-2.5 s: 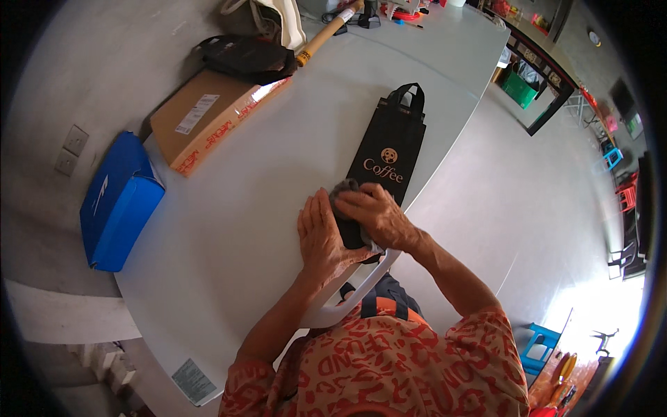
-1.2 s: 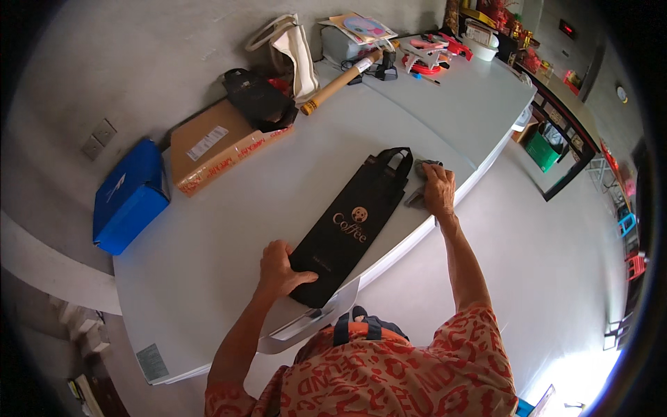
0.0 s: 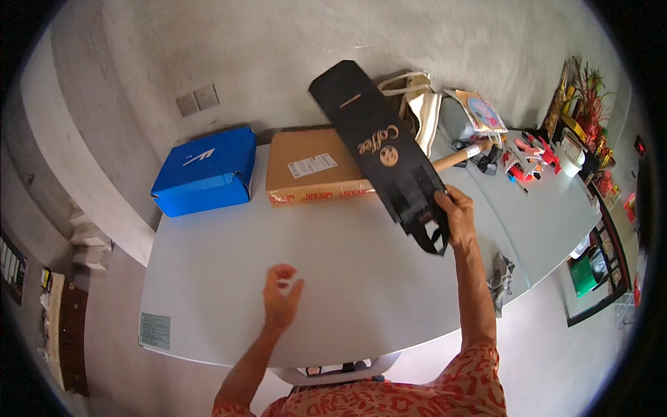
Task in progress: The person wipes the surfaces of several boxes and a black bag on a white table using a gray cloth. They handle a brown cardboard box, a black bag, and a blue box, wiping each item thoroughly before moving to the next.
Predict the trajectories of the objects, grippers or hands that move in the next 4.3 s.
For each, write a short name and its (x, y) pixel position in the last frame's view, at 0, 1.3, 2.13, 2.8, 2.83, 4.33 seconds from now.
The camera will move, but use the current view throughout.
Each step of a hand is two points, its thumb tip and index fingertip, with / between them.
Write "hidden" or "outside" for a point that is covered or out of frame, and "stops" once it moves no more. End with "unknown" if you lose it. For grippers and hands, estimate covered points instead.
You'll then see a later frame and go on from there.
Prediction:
gray cloth: (501, 277) (489, 270) (283, 248) (216, 210) (214, 213) (203, 232)
blue shoebox: (206, 172) (206, 172) (206, 172) (203, 183) (203, 187) (209, 264)
left hand: (298, 284)/(288, 272) (320, 302)/(317, 295) (190, 235)/(170, 228) (161, 212)/(160, 211) (160, 219)/(159, 217) (206, 330)/(211, 284)
right hand: (435, 192)/(429, 191) (484, 276)/(494, 260) (326, 243)/(321, 221) (258, 209)/(264, 186) (258, 215)/(264, 190) (264, 227)/(249, 211)

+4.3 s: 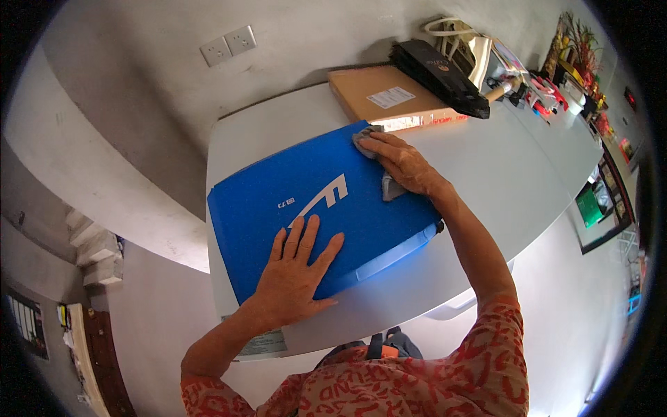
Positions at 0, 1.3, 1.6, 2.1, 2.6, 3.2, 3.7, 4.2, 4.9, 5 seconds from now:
gray cloth: (377, 156) (374, 175) (385, 155) (428, 201) (387, 167) (369, 148) (265, 217) (307, 170) (248, 193) (277, 181)
blue shoebox: (321, 217) (315, 211) (324, 212) (324, 211) (321, 211) (306, 220) (301, 221) (294, 226) (299, 225) (299, 225)
left hand: (335, 303)/(340, 239) (334, 313)/(342, 253) (329, 314)/(337, 254) (329, 312)/(335, 253) (328, 312)/(340, 251) (292, 296)/(250, 237) (276, 290)/(241, 244) (276, 290)/(235, 247) stops
right hand: (380, 159)/(360, 143) (376, 196)/(360, 171) (382, 139)/(377, 123) (430, 197)/(416, 177) (393, 175)/(377, 148) (370, 145)/(356, 124) (270, 219)/(249, 208) (294, 155)/(283, 142) (252, 191)/(235, 181) (272, 168)/(259, 155)

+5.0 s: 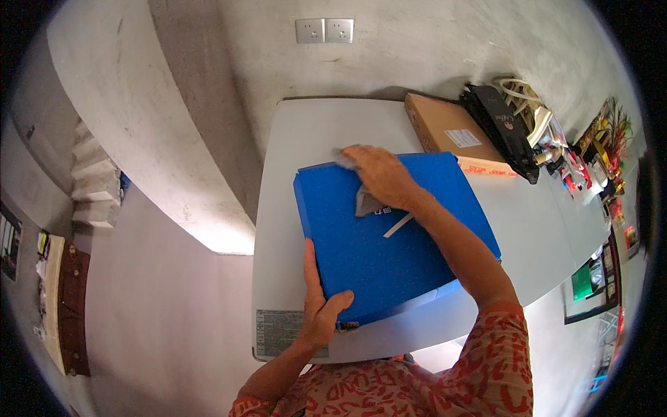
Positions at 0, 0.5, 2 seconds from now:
gray cloth: (360, 182) (335, 200) (400, 265)
blue shoebox: (391, 235) (393, 236) (407, 235)
left hand: (348, 294)/(306, 240) (340, 279)/(306, 236) (351, 301)/(355, 279)
right hand: (359, 168)/(347, 150) (344, 206)/(320, 189) (397, 285)/(406, 272)

